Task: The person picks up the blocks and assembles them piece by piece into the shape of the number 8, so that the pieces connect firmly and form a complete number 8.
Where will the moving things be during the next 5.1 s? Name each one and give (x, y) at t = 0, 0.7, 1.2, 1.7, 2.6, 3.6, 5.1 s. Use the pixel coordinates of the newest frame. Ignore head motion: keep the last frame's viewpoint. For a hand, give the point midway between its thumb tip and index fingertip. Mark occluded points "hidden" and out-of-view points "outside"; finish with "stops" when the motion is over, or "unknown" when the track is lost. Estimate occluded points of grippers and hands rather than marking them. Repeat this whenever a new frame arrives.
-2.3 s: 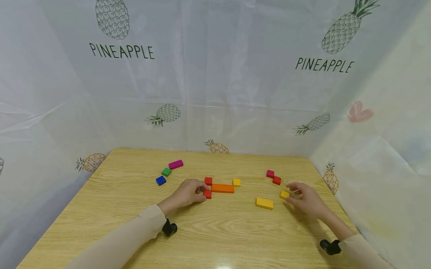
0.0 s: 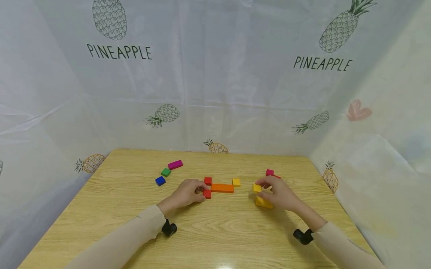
small yellow square block: (257, 188) (242, 192) (239, 196) stops
right hand: (259, 192) (244, 196) (241, 199) (239, 200) (240, 199) (239, 199) (247, 191)

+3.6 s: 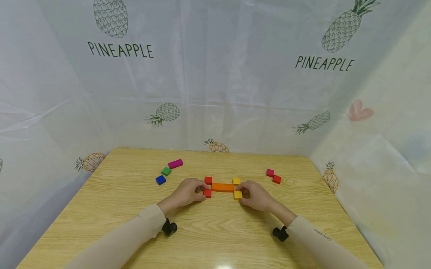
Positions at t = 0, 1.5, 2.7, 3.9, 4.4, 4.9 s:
small red square block: (277, 179) (277, 179) (277, 178) (276, 179) (267, 181) (253, 195)
right hand: (240, 199) (247, 191) (280, 180) (279, 182) (269, 185) (255, 200)

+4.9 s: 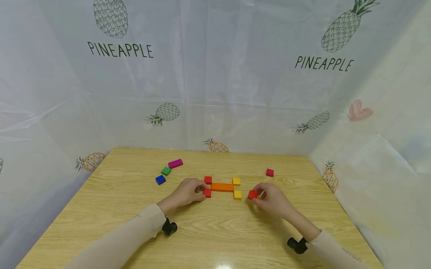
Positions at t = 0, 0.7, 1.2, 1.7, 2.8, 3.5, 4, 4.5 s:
small red square block: (253, 195) (240, 205) (238, 206) (237, 206) (236, 204) stops
right hand: (254, 200) (240, 210) stops

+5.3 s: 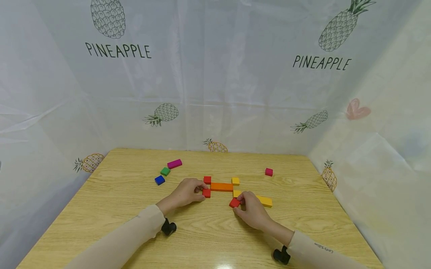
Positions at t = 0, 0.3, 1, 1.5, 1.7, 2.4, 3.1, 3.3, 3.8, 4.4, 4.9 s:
small blue square block: (160, 180) (160, 180) (160, 180) (160, 180) (160, 180) (160, 180) (160, 180) (160, 180) (160, 180) (176, 190) (194, 201)
left hand: (207, 197) (207, 197) (207, 197) (207, 197) (206, 196) (175, 179) (159, 183) (158, 183) (158, 185) (174, 195) (193, 207)

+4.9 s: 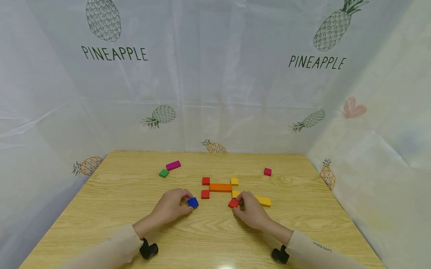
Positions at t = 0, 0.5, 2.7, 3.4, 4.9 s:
small blue square block: (193, 203) (204, 204) (208, 202) hidden (208, 202)
left hand: (192, 208) (204, 210) (207, 209) unknown

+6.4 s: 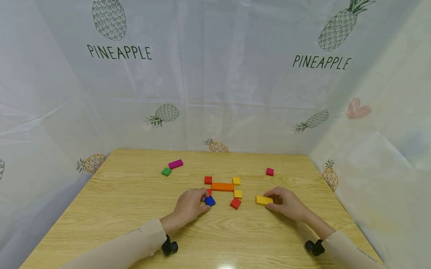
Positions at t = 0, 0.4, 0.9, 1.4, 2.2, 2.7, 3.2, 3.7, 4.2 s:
long yellow rectangular block: (264, 200) (264, 201) (263, 199) (251, 199) (227, 209) (224, 212) (223, 213) (223, 211) (223, 209)
right hand: (268, 204) (269, 205) (267, 203) (254, 204) (229, 214) (226, 216) (225, 218) (224, 216) (224, 213)

